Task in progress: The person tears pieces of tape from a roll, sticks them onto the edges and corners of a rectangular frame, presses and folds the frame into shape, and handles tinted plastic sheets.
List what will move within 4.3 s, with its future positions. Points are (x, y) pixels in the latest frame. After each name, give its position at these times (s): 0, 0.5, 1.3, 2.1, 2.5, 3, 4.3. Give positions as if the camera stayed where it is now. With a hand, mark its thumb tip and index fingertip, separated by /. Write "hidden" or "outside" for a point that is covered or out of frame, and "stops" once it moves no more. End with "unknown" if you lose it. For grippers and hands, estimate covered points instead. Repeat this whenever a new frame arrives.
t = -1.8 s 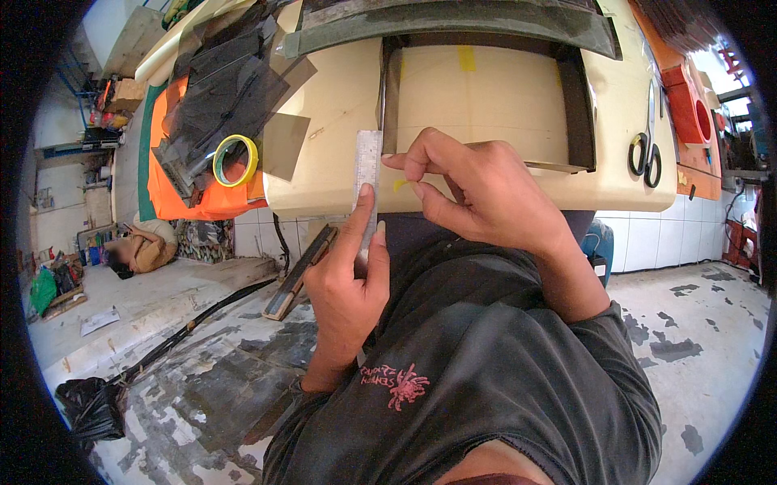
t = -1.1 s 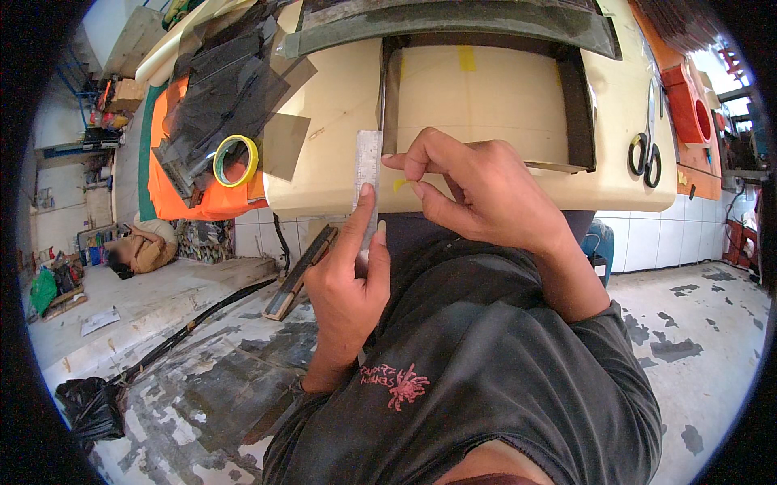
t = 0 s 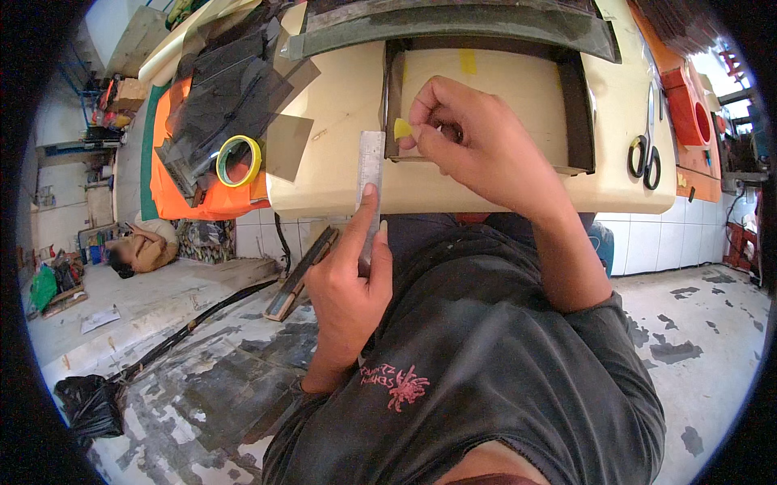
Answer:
right hand: (420, 131)/(426, 120) (410, 123)/(410, 119) (400, 112)/(410, 123) (398, 113)/(413, 124) (403, 111)/(414, 128) (410, 113)/(421, 110) (405, 116)/(406, 107)

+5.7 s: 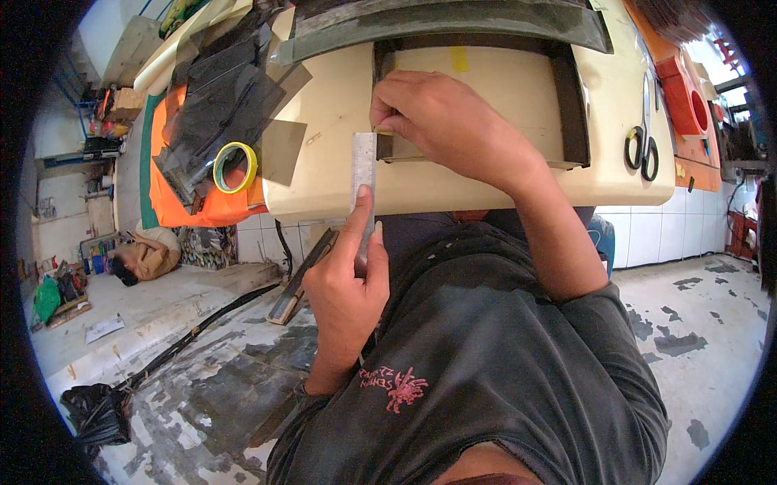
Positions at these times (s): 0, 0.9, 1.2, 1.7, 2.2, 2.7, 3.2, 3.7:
steel ruler: (363, 175) (359, 178) (360, 180) (369, 178) (382, 178) (400, 158) (409, 149) (401, 153)
small piece of yellow tape: (384, 132) hidden hidden hidden hidden hidden (424, 111) (413, 116)
left hand: (374, 237)/(365, 188) (371, 240)/(360, 191) (375, 234)/(366, 193) (377, 217)/(372, 198) (377, 209)/(375, 168) (393, 185)/(391, 142) (403, 173)/(400, 136) (394, 179)/(393, 141)
right hand: (387, 122)/(390, 113) (381, 129)/(387, 116) (380, 130)/(389, 119) (389, 126)/(397, 118) (396, 124)/(404, 115) (414, 114)/(418, 109) (428, 103)/(428, 99) (416, 107)/(413, 101)

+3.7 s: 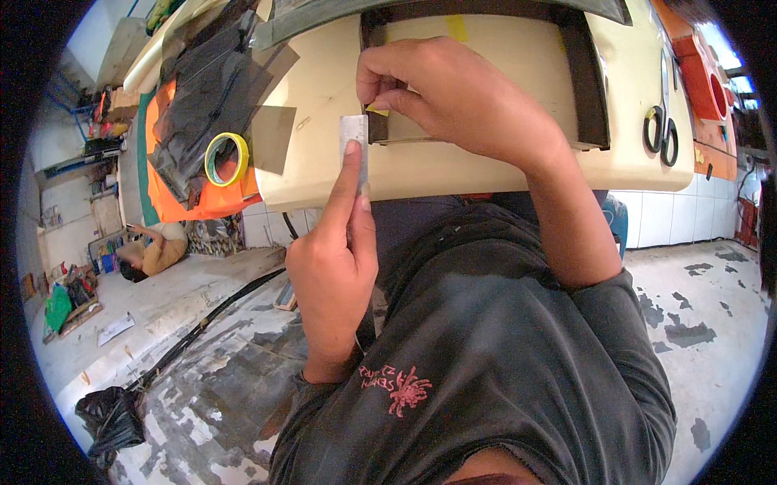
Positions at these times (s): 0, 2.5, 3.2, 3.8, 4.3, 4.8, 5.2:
steel ruler: (364, 164) (363, 181) (362, 185) (342, 196) (344, 194) stops
small piece of yellow tape: (378, 110) (371, 114) (368, 113) (352, 118) stops
left hand: (357, 200)/(352, 148) (361, 219)/(350, 158) (357, 227)/(346, 161) (340, 239)/(327, 171) (342, 237)/(330, 168) (346, 240)/(334, 173) (347, 241)/(334, 173)
right hand: (380, 97)/(376, 89) (372, 104)/(368, 81) (381, 101)/(394, 91) (376, 116)/(367, 105) (393, 139)/(350, 118) (416, 134)/(355, 115) (411, 134)/(357, 111)

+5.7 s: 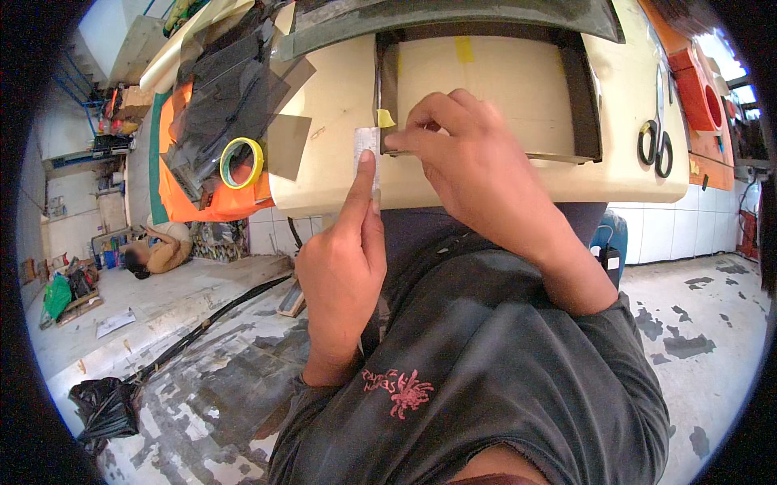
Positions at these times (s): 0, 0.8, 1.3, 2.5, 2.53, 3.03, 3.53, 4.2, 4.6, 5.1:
steel ruler: (378, 175) (370, 173) (372, 174) hidden hidden (381, 173) (386, 173) (390, 172) (393, 172) (400, 170)
small piece of yellow tape: (385, 118) (385, 118) (385, 118) (387, 118) (388, 118) (388, 116) (398, 115) (395, 107) (400, 115) (407, 115)
right hand: (437, 157)/(403, 139) (421, 180)/(398, 166) (425, 182)/(402, 168) (406, 116)/(416, 115) (405, 114)/(415, 114) (398, 111)/(411, 112) (408, 109)/(421, 112) (403, 101)/(414, 116) (406, 110)/(424, 124) (411, 113)/(430, 126)

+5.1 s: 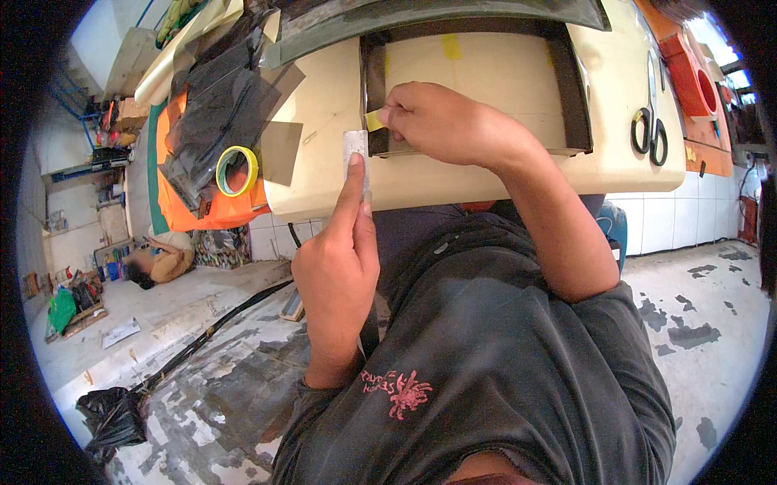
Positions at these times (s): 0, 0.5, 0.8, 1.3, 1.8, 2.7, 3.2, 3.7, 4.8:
steel ruler: (367, 176) (366, 177) (367, 177) (364, 179) (367, 179) (373, 174) (374, 174) hidden (320, 196)
right hand: (377, 119)/(399, 130) (376, 113)/(390, 127) (376, 120)/(398, 129) (372, 116)/(396, 135) (373, 117)/(397, 134) (377, 120)/(403, 131) (376, 119)/(404, 130) (372, 116)/(402, 133) (355, 159)/(325, 144)

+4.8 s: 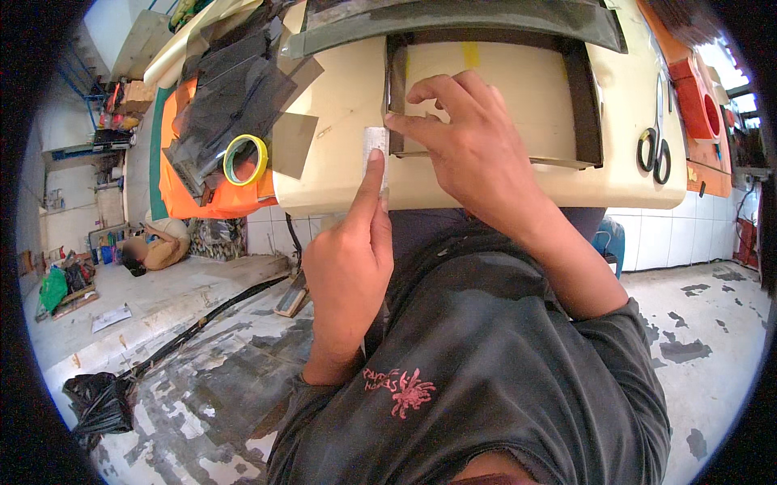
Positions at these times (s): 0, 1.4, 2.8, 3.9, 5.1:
steel ruler: (386, 173) (402, 169) (402, 167) (408, 163) (457, 182)
small piece of yellow tape: hidden (410, 115) (411, 115) (415, 108) (525, 85)
left hand: (379, 206)/(377, 154) (394, 204)/(391, 150) (393, 201)/(390, 147) (401, 199)/(396, 144) (476, 179)/(425, 87)
right hand: (430, 140)/(400, 122) (461, 129)/(421, 113) (460, 128)/(435, 122) (469, 132)/(427, 118) (643, 175)/(642, 146)

